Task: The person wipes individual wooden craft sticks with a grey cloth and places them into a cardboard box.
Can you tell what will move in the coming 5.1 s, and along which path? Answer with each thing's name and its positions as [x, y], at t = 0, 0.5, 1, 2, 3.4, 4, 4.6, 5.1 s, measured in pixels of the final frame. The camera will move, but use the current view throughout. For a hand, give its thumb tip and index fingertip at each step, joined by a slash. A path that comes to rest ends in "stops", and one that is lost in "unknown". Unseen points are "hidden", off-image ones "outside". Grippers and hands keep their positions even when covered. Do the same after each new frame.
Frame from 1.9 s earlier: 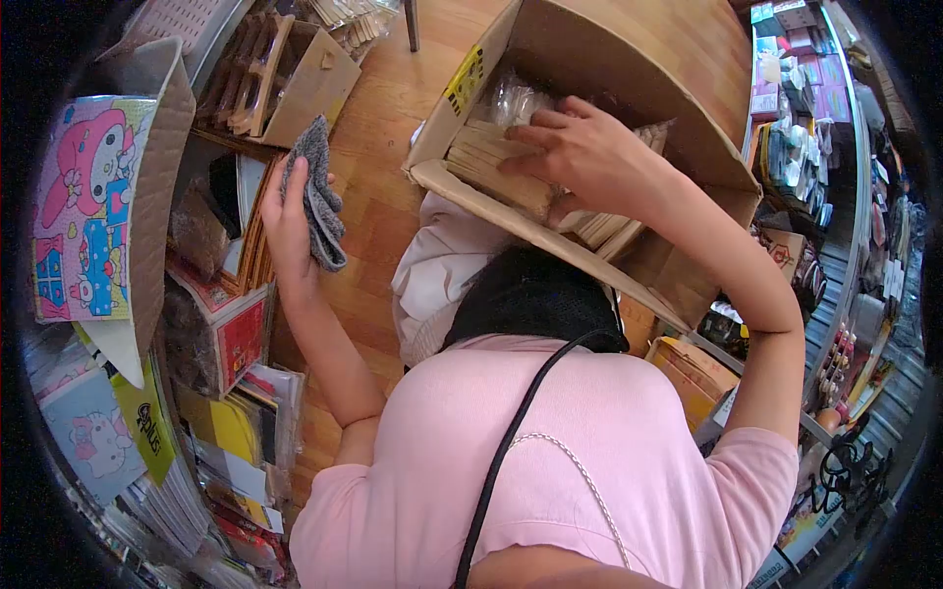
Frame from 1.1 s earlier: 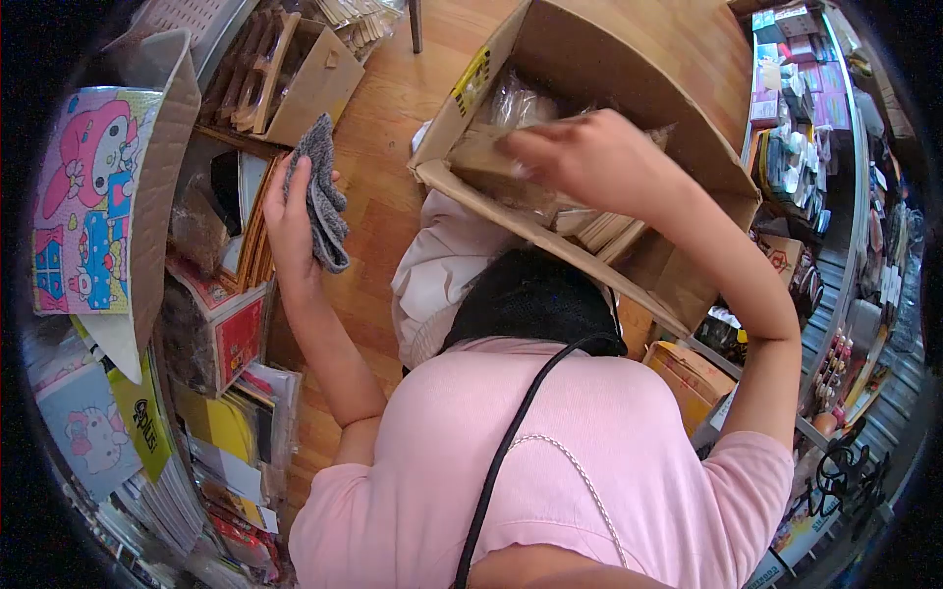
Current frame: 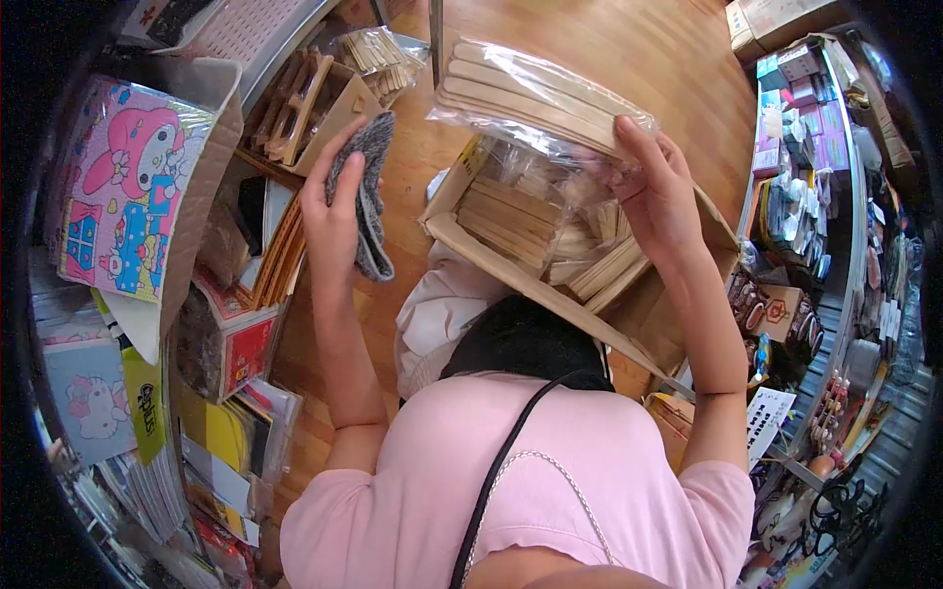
grey cloth: [368, 191] [404, 132] [398, 134] [428, 157] [525, 65] [561, 133] [596, 116] [586, 84]
plastic pack of wooden craft sticks: [538, 103] [594, 118] [599, 119] [575, 111] [576, 113] [595, 97] [562, 68] [564, 76]
left hand: [353, 147]/[362, 130] [481, 74]/[462, 55] [476, 80]/[451, 52] [497, 84]/[465, 101] [522, 2]/outside [564, 72]/[563, 6] [613, 130]/[637, 67] [612, 110]/[625, 49]
right hand: [625, 117]/[604, 119] [710, 140]/[663, 115] [744, 154]/[676, 116] [678, 131]/[630, 128] [631, 190]/[606, 137] [656, 161]/[609, 120] [654, 151]/[609, 127] [660, 152]/[611, 134]

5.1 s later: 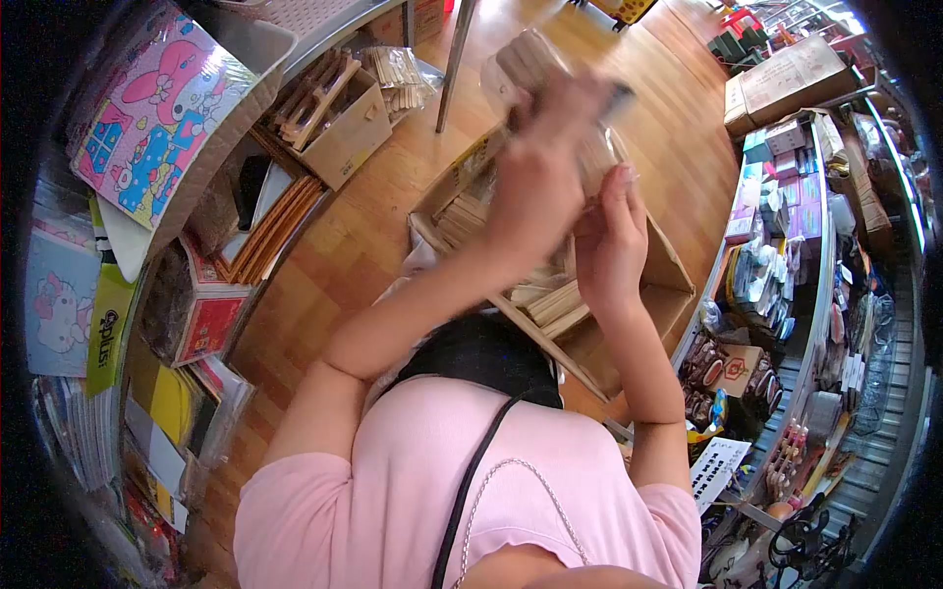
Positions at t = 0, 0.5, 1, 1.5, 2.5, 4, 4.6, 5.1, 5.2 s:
grey cloth: [567, 106] [559, 134] [573, 136] [415, 78] [479, 123] [626, 76] [462, 17] [458, 21] [428, 47]
plastic pack of wooden craft sticks: [553, 100] [553, 94] [543, 99] [587, 102] [505, 91] [472, 39] [423, 76] [416, 71] [397, 63]
left hand: [584, 128]/[601, 83] [601, 150]/[632, 116] [588, 156]/[631, 128] [405, 41]/[422, 25] [452, 71]/[479, 70] [387, 19]/[428, 12] [354, 69]/[407, 47] [341, 73]/[385, 59] [331, 67]/[374, 55]
right hand: [620, 164]/[583, 150] [634, 163]/[596, 145] [625, 165]/[592, 142] [656, 155]/[618, 139] [467, 182]/[508, 84] [615, 68]/[625, 72] [457, 11]/outside [447, 17]/outside [427, 53]/[411, 24]

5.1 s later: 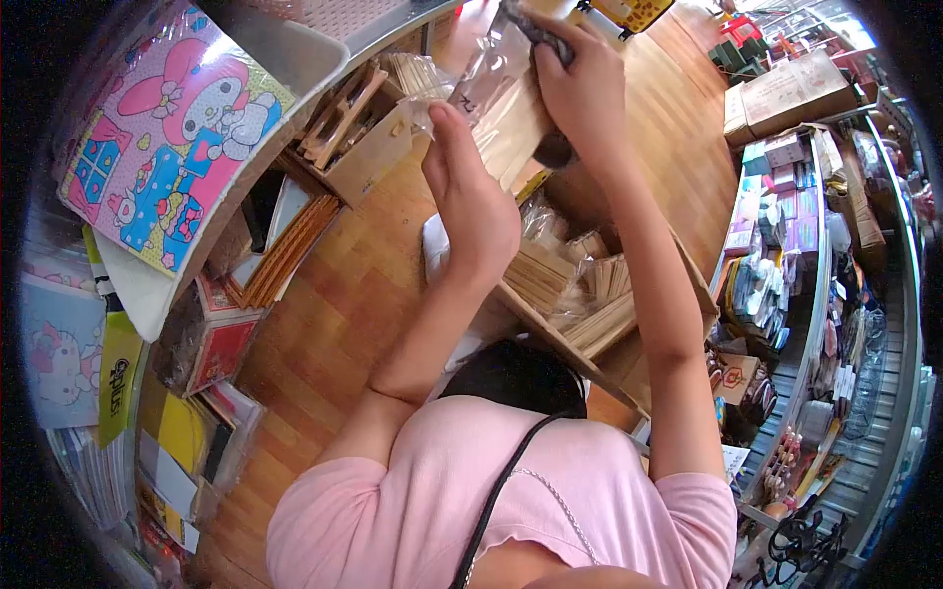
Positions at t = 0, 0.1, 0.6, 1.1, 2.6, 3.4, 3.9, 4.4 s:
grey cloth: [545, 62] [514, 90] [473, 124] [468, 132] [541, 56] [489, 68] [626, 153] [671, 219]
plastic pack of wooden craft sticks: [504, 118] [480, 104] [490, 76] [509, 73] [521, 109] [529, 69] [390, 203] [226, 234]
left hand: [424, 111]/[457, 92] [409, 101]/[445, 85] [380, 93]/[428, 68] [385, 89]/[449, 62] [454, 97]/[488, 87] [425, 88]/[449, 87] [304, 212]/[344, 183] [224, 261]/[230, 256]
right hand: [534, 55]/[520, 24] [512, 96]/[496, 59] [489, 157]/[460, 104] [491, 160]/[454, 119] [514, 56]/[514, 23] [492, 78]/[490, 25] [650, 119]/[649, 112] [723, 193]/[721, 182]

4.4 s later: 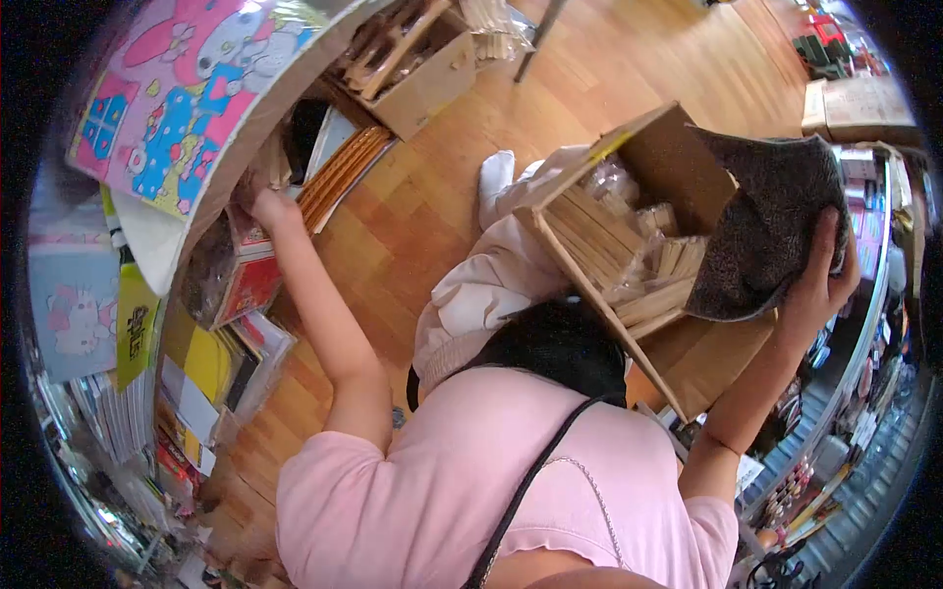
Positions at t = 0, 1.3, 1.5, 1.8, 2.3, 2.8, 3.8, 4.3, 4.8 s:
grey cloth: [763, 221] [763, 341] [764, 343] [759, 345] [762, 370] [826, 329] [731, 56] [736, 62] [734, 84]
plastic pack of wooden craft sticks: [676, 258] [676, 258] [676, 258] [684, 258] [712, 249] [713, 142] [647, 75] [633, 66] [648, 81]
open cardboard box with yellow label: [648, 262] [660, 274] [659, 275] [663, 275] [679, 288] [673, 277] stops
left hand: [261, 193]/[269, 186] [632, 271]/[644, 229] [644, 276]/[652, 223] [712, 280]/[706, 239] [744, 271]/[724, 245] [718, 90]/[730, 90] [643, 57]/[638, 55] [605, 47]/[595, 42] [621, 39]/[631, 38]
right hand: [825, 210]/[822, 195] [763, 368]/[780, 346] [740, 374]/[764, 349] [743, 373]/[768, 348] [767, 380]/[782, 367] [848, 335]/[861, 318] [726, 58]/[732, 23] [730, 59]/[738, 18] [735, 93]/[734, 35]

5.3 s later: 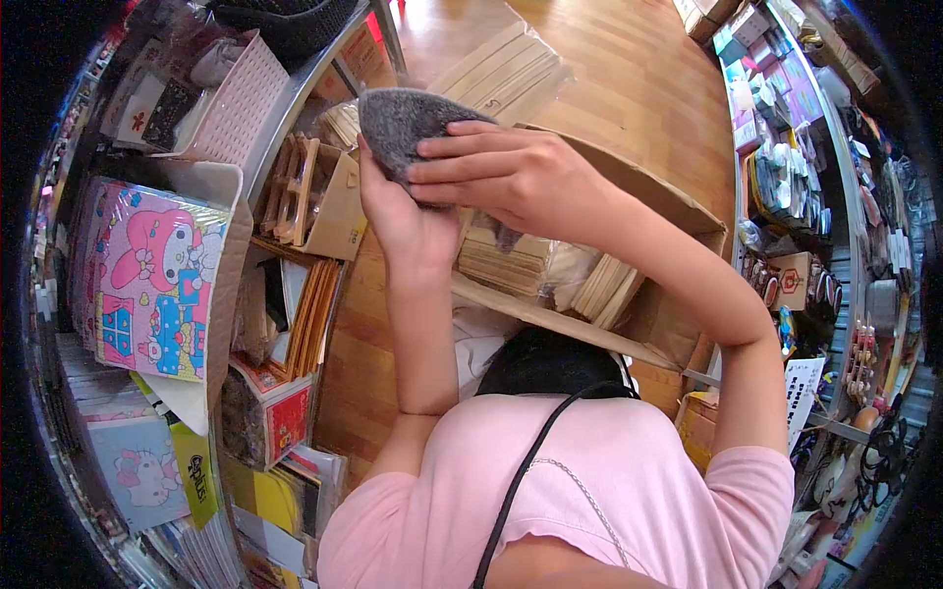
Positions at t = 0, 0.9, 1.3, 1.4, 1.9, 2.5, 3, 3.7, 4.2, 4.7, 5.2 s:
grey cloth: [417, 135] [407, 132] [405, 127] [424, 84] [494, 35] [491, 50] [487, 59] [431, 121] [414, 142] [433, 138] [434, 153]
plastic pack of wooden craft sticks: [479, 96] [449, 92] [443, 87] [438, 108] [445, 120] [453, 131] [449, 130] [448, 86] [456, 94] [470, 89] [468, 96]
left hand: [356, 136]/[404, 102] [334, 155]/[387, 115] [325, 159]/[380, 115] [330, 160]/[381, 114] [338, 155]/[388, 109] [353, 160]/[402, 117] [352, 163]/[396, 118] [344, 150]/[382, 114] [348, 143]/[395, 102] [371, 136]/[409, 99] [366, 155]/[410, 116]
right hand: [473, 188]/[422, 182] [472, 178]/[407, 160] [459, 179]/[392, 156] [481, 134]/[412, 106] [505, 100]/[455, 55] [504, 93]/[464, 41] [513, 107]/[455, 70] [480, 174]/[409, 158] [466, 187]/[412, 185] [473, 190]/[430, 188] [480, 203]/[435, 181]

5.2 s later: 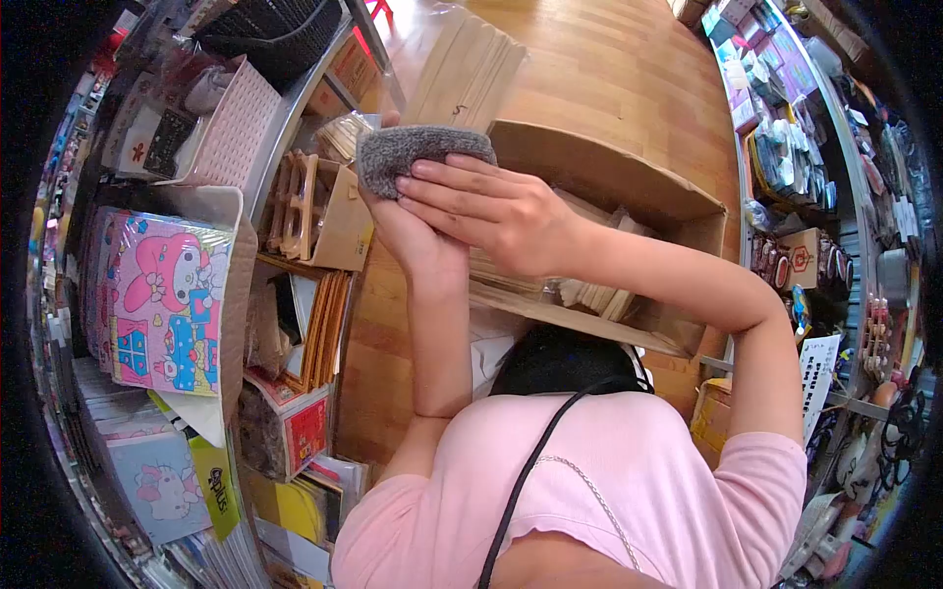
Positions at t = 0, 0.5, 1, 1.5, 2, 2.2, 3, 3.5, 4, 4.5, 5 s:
grey cloth: [418, 159] [426, 137] [441, 135] [586, 204] [593, 210] [586, 209] [554, 222] [506, 206] [670, 135] [635, 76] [584, 70]
plastic pack of wooden craft sticks: [449, 100] [444, 106] [418, 106] [581, 138] [567, 116] [572, 104] [532, 121] [589, 102] [572, 108] [651, 121] [636, 124]
left hand: [356, 167]/[396, 126] [354, 169]/[389, 127] [338, 159]/[367, 113] [585, 261]/[594, 191] [511, 206]/[510, 123] [538, 190]/[510, 140] [560, 197]/[529, 152] [513, 192]/[486, 167] [649, 179]/[671, 126] [615, 97]/[657, 45] [589, 72]/[612, 10]
right hand: [468, 203]/[421, 186] [484, 175]/[425, 171] [505, 179]/[445, 160] [636, 80]/[567, 92] [634, 118]/[600, 123] [676, 111]/[609, 96] [664, 144]/[613, 125] [699, 119]/[649, 97] [708, 134]/[636, 101] [684, 148]/[649, 114] [700, 145]/[646, 114]

